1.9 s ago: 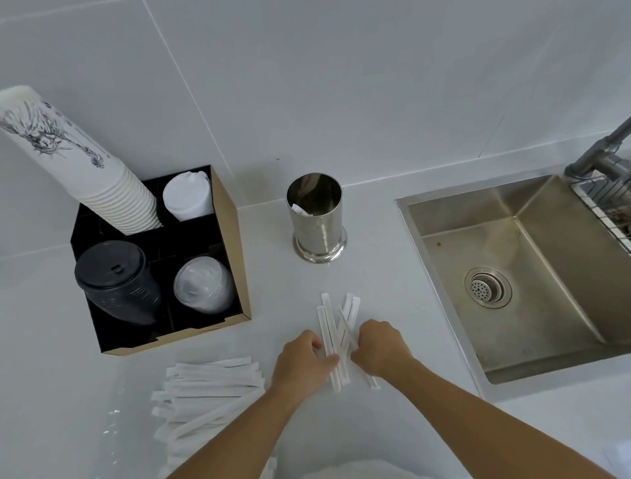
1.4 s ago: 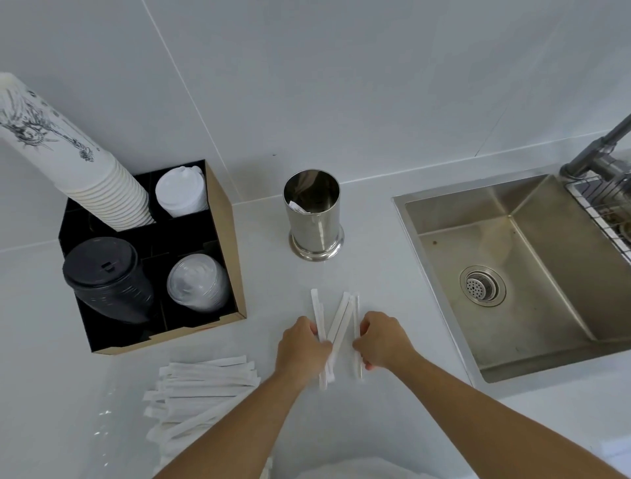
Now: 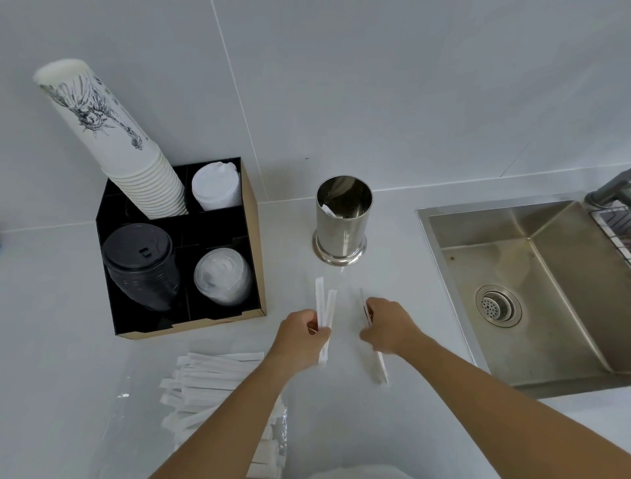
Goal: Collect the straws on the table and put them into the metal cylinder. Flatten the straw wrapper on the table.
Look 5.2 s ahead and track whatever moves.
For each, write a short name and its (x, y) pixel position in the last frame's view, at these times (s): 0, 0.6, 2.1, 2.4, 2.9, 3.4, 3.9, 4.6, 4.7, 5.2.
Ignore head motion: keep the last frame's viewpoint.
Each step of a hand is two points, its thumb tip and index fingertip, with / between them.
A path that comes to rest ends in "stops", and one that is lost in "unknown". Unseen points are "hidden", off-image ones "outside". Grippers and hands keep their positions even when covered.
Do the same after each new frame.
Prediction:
small bunch of white wrapped straws: (323, 319) (319, 314) (325, 184) (323, 192) (325, 208) (331, 209) hidden hidden hidden hidden
small bunch of white wrapped straws: (374, 339) (383, 313) (368, 175) (359, 187) (335, 211) (346, 211) hidden hidden hidden hidden
clear plastic straw bag: (197, 413) (197, 413) (197, 413) (197, 413) (197, 413) (197, 413) (197, 413) (197, 413) (197, 413) (195, 436)
large bundle of white wrapped straws: (222, 411) (222, 411) (222, 411) (222, 411) (222, 411) (222, 411) (222, 411) (222, 411) (222, 411) (216, 435)
left hand: (327, 327)/(323, 335) (333, 318)/(334, 318) (328, 188)/(335, 185) (331, 203)/(337, 196) (326, 214)/(330, 206) (317, 213)/(320, 203) (214, 302)/(223, 299) (86, 429)/(91, 427) (98, 426)/(104, 425) (112, 428)/(99, 454)
right hand: (370, 334)/(372, 325) (380, 315)/(378, 313) (359, 176)/(359, 181) (357, 195)/(362, 200) (337, 207)/(342, 219) (360, 193)/(353, 203) (354, 252)/(342, 255) (289, 376)/(290, 375) (286, 388)/(285, 387) (283, 413)/(280, 421)

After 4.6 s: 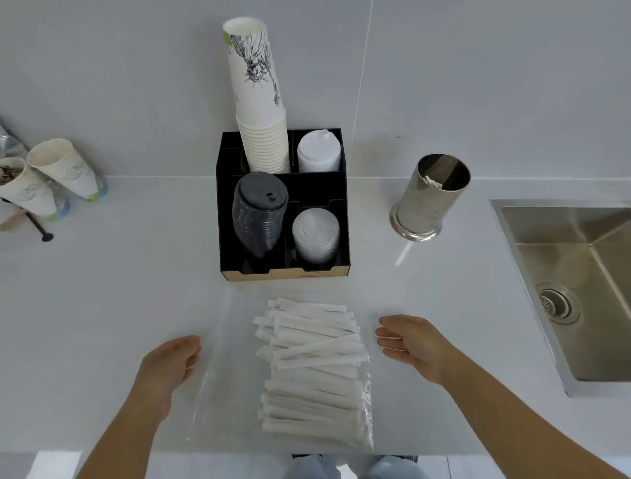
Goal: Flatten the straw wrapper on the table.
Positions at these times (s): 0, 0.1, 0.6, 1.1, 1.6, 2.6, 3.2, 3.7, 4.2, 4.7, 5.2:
clear plastic straw bag: (288, 367) (288, 367) (294, 365) (368, 366) (442, 358) (434, 356) (439, 357) (445, 359) stops
large bundle of white wrapped straws: (314, 367) (314, 367) (320, 366) (388, 367) (461, 358) (478, 352) stops
left hand: (200, 344)/(202, 345) (209, 345)/(210, 346) (221, 348)/(215, 365) (300, 336)/(297, 352) (379, 333)/(378, 343) (401, 299)/(395, 273) (391, 293)/(388, 267) (381, 280)/(383, 279) (378, 271)/(383, 278) (384, 276)/(382, 280) (390, 275)/(391, 266)
right hand: (382, 323)/(378, 325) (377, 334)/(374, 335) (369, 358)/(370, 362) (455, 361)/(453, 371) (527, 345)/(529, 344) (425, 323)/(424, 306) (423, 323)/(424, 298) (398, 340)/(396, 315) stops

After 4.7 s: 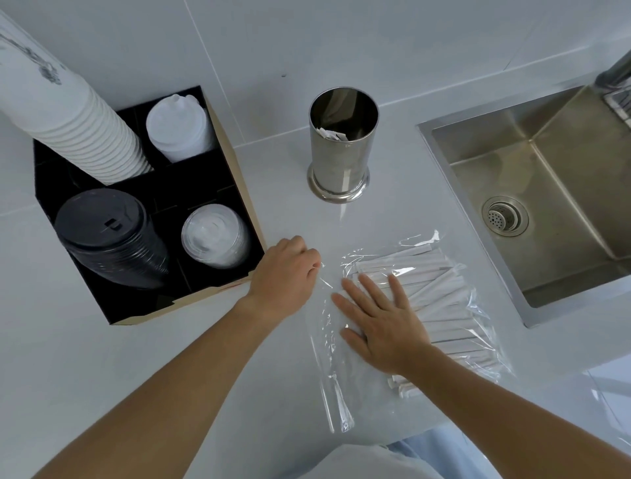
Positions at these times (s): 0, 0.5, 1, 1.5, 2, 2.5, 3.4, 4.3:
clear plastic straw bag: (404, 325) (404, 327) (404, 328) (405, 328) (400, 330) (402, 329) (403, 330) (385, 332)
left hand: (311, 265)/(311, 270) (320, 259)/(322, 245) (309, 274)/(306, 284) (304, 285)/(301, 285) (312, 298)/(309, 293) (292, 303)/(303, 301) (324, 325)/(318, 319) (274, 345)/(260, 348)
right hand: (344, 328)/(340, 296) (345, 329)/(339, 295) (345, 329)/(340, 296) (339, 333)/(345, 290) (339, 335)/(344, 290) (349, 348)/(356, 305) (362, 336)/(357, 304) (363, 336)/(357, 303)

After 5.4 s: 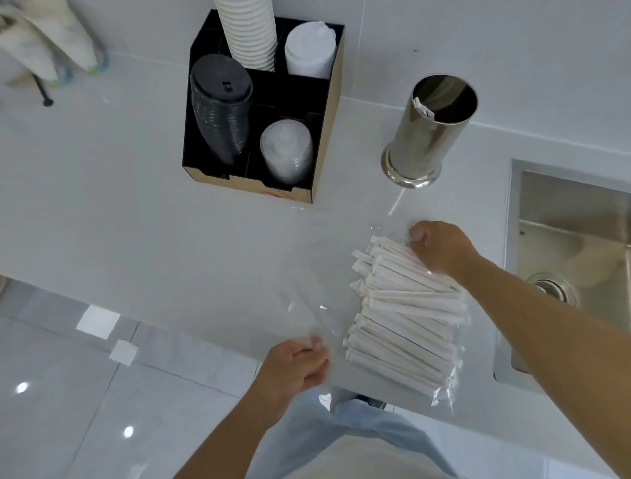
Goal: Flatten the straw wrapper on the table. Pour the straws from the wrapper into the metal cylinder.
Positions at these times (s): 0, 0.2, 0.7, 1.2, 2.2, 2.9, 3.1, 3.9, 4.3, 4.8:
clear plastic straw bag: (377, 304) (376, 303) (371, 309) (370, 311) (369, 310) (370, 312) (371, 314) (390, 237) (385, 179) (391, 31)
large bundle of white wrapped straws: (406, 314) (407, 314) (408, 317) (406, 319) (407, 323) (409, 325) (410, 325) (425, 276) (412, 225) (395, 120)
left hand: (331, 350)/(329, 358) (350, 366)/(348, 373) (362, 368)/(363, 376) (359, 367)/(363, 377) (357, 370)/(361, 377) (355, 369)/(361, 375) (353, 369)/(357, 374) (358, 303)/(361, 307) (348, 236)/(357, 236) (338, 111)/(384, 105)
right hand: (416, 240)/(411, 237) (412, 246)/(412, 248) (407, 249)/(414, 250) (410, 252)/(414, 249) (425, 256)/(423, 257) (425, 252)/(429, 261) (428, 243)/(435, 256) (483, 173)/(484, 189) (509, 56)/(510, 88) outside

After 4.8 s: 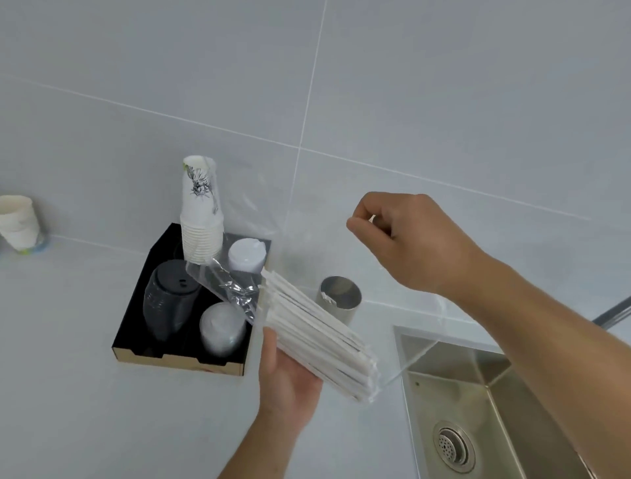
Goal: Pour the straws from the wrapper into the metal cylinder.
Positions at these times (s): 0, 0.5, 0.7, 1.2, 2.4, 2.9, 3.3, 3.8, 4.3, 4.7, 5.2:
clear plastic straw bag: (311, 286) (328, 261) (342, 255) (360, 233) (421, 280) (423, 294) (416, 282) (416, 271) (409, 264) (401, 249) (385, 238)
large bundle of white wrapped straws: (318, 336) (329, 319) (341, 315) (347, 291) (426, 351) (428, 357) (425, 347) (428, 340) (421, 332) (418, 318) (392, 298)
left hand: (280, 319)/(306, 307) (309, 302)/(338, 286) (334, 299)/(346, 281) (341, 269)/(352, 264) (387, 291)/(406, 303) (383, 294)/(406, 308) (376, 291)/(407, 303) (376, 289)/(400, 302) (368, 287)/(390, 299) (365, 283)/(386, 286) (359, 281)/(379, 288)
right hand: (352, 217)/(360, 236) (380, 197)/(387, 217) (394, 190)/(401, 210) (470, 239)/(476, 214) (514, 306)/(498, 315) (498, 299)/(484, 307) (476, 268)/(466, 278) (474, 253)/(463, 263) (463, 241)/(453, 251) (453, 217)/(443, 229) (429, 199)/(423, 210)

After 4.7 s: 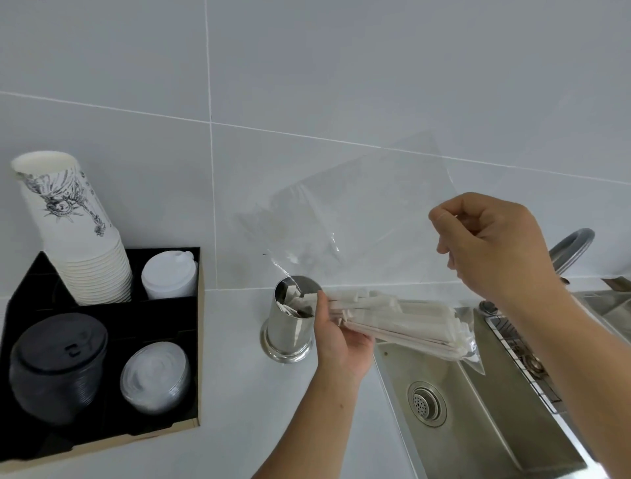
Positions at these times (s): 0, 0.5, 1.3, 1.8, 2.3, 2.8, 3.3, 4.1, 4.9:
clear plastic straw bag: (370, 247) (348, 233) (329, 224) (343, 210) (335, 214) (331, 218) (324, 218) (325, 217) (335, 189)
large bundle of white wrapped straws: (399, 322) (365, 301) (322, 292) (310, 290) (305, 290) (300, 294) stops
left hand: (329, 288)/(354, 285) (321, 287)/(345, 287) (320, 290)/(334, 289) (325, 294)/(338, 289) (318, 295)/(329, 293) (329, 301)/(336, 301) (323, 302)/(330, 298) (339, 300)/(344, 303) (324, 301)/(337, 301)
right hand: (437, 206)/(428, 223) (401, 182)/(395, 198) (370, 163)/(368, 176) (391, 137)/(387, 152) (376, 137)/(377, 155) (376, 150)/(374, 162) (362, 159)/(361, 171) (363, 158)/(364, 169) (389, 122)/(389, 141)

